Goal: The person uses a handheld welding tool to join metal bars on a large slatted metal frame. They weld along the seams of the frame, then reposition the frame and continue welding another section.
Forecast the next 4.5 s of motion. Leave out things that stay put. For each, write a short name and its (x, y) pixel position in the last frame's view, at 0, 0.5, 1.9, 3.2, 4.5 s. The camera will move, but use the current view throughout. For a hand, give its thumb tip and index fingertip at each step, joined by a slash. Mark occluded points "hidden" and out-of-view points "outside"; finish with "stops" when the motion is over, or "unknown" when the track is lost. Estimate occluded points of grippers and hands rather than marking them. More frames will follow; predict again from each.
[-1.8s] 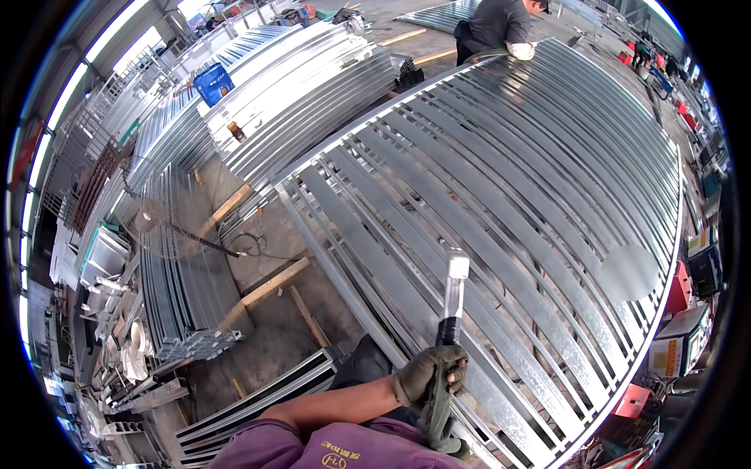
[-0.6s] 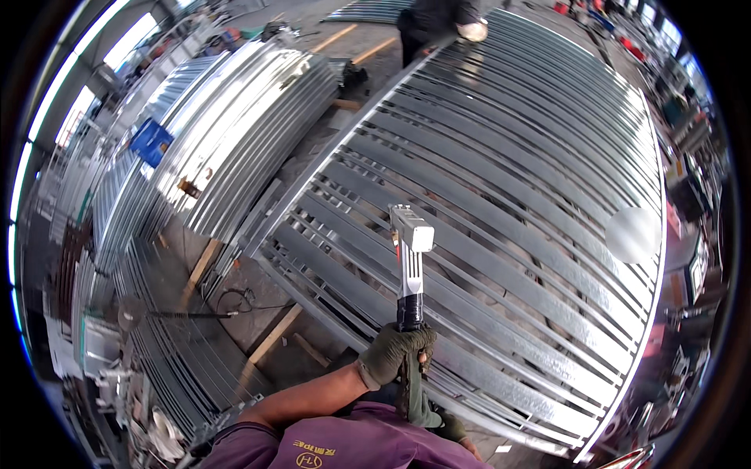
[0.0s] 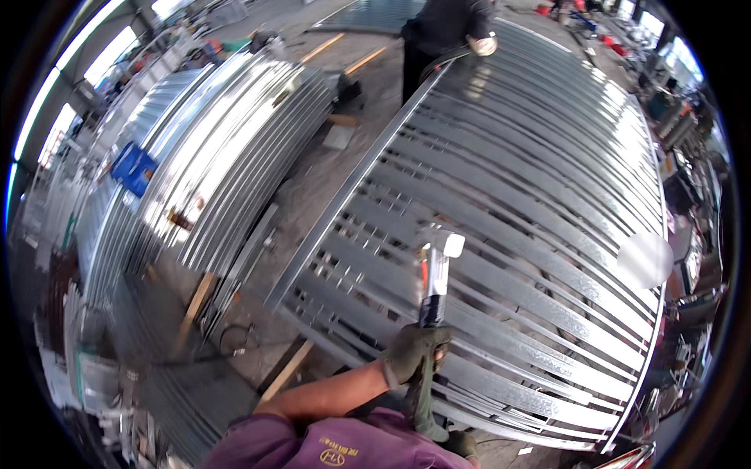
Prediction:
silver handheld laser welding gun: (440, 258) (309, 169) (402, 170) (392, 183) (389, 182)
left hand: (444, 335)/(440, 348) (325, 234)/(326, 243) (330, 201)/(326, 219) stops
right hand: (437, 430)/(443, 418) (388, 381)/(390, 367) (400, 172)/(394, 180) (384, 184)/(388, 187) (382, 184)/(385, 185)

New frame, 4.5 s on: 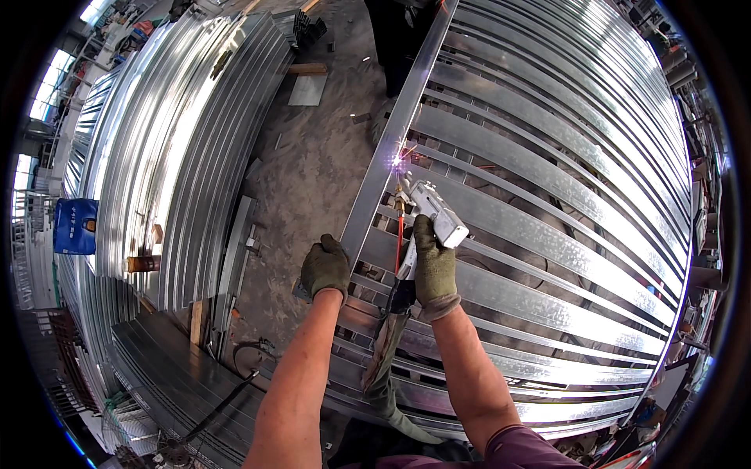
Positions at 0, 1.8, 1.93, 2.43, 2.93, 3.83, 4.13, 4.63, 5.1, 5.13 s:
silver handheld laser welding gun: (429, 211) (431, 219) (431, 219) (430, 221) (430, 223) (430, 227) (431, 229) stops
right hand: (420, 220)/(419, 212) (420, 229)/(419, 222) (419, 230)/(418, 223) (419, 233)/(416, 228) (421, 233)/(415, 230) (418, 240)/(415, 232) (420, 240)/(417, 232) (420, 243)/(416, 237) stops

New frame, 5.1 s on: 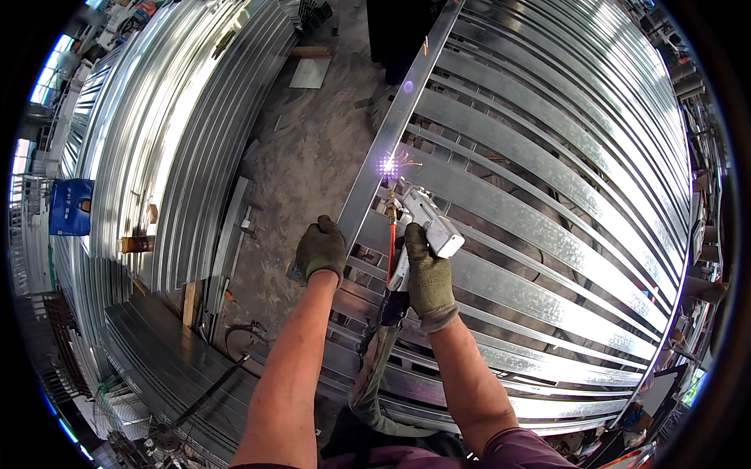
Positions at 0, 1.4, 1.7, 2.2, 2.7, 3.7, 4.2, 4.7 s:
silver handheld laser welding gun: (424, 218) (432, 227) (447, 202) (439, 203) (438, 202) (440, 207) (442, 210) (445, 216)
right hand: (411, 230)/(409, 224) (419, 236)/(415, 233) (435, 215)/(433, 207) (427, 217)/(426, 208) (427, 214)/(426, 206) (427, 220)/(427, 210) (427, 224)/(425, 214) (432, 228)/(431, 216)

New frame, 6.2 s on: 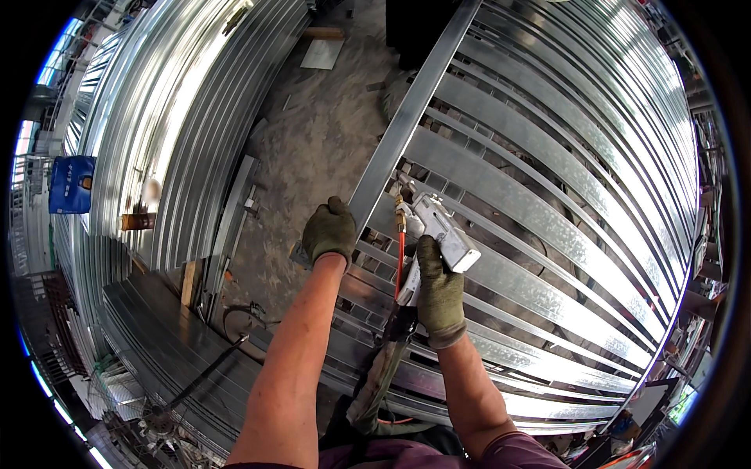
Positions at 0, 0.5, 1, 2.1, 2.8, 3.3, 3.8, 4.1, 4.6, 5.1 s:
silver handheld laser welding gun: (437, 229) (432, 230) (431, 230) (431, 235) (440, 244) (431, 250) (420, 255) stops
right hand: (424, 242)/(417, 242) (418, 244)/(414, 240) (415, 246)/(415, 235) (415, 251)/(414, 243) (423, 259)/(423, 247) (415, 264)/(414, 253) (404, 268)/(405, 256) stops

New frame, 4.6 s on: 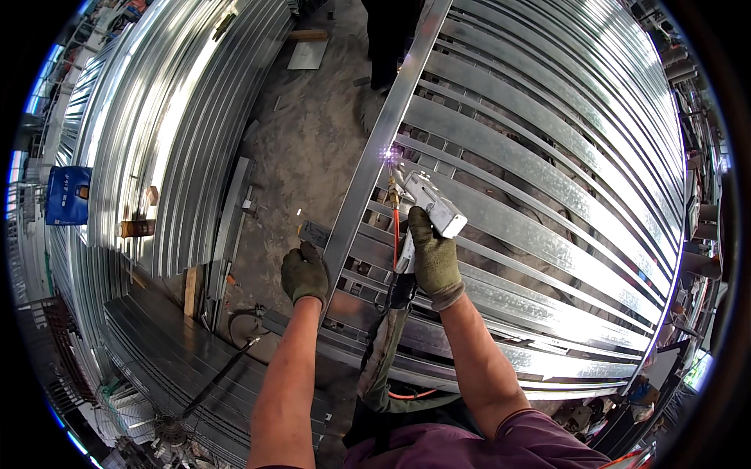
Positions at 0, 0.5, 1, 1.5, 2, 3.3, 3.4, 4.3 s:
silver handheld laser welding gun: (426, 202) (426, 203) (426, 205) (425, 207) (425, 210) (424, 214) stops
right hand: (413, 214)/(411, 209) (413, 215)/(413, 208) (412, 218)/(411, 211) (412, 221)/(410, 215) (411, 222)/(411, 216) (409, 229)/(408, 222) stops

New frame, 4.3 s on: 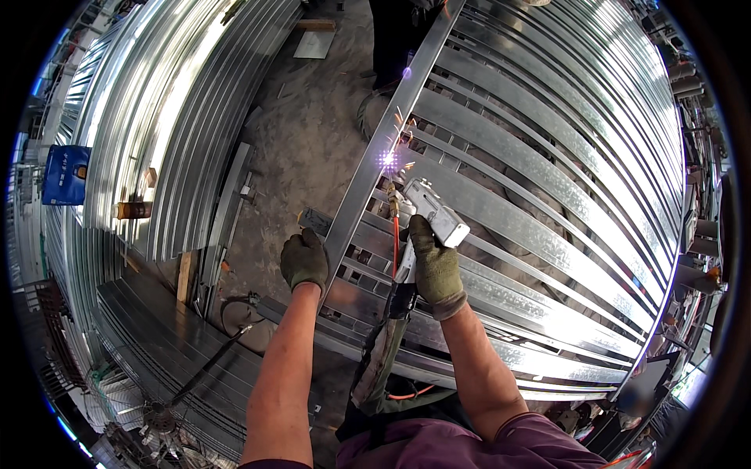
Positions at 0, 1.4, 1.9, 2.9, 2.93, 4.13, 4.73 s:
silver handheld laser welding gun: (428, 210) (426, 216) (425, 220) (418, 226) (418, 227) (418, 239) (415, 240)
right hand: (413, 224)/(412, 216) (411, 230)/(409, 225) (409, 233)/(408, 227) (406, 241)/(405, 235) (406, 242)/(404, 236) (404, 255)/(401, 248) (403, 253)/(399, 250)

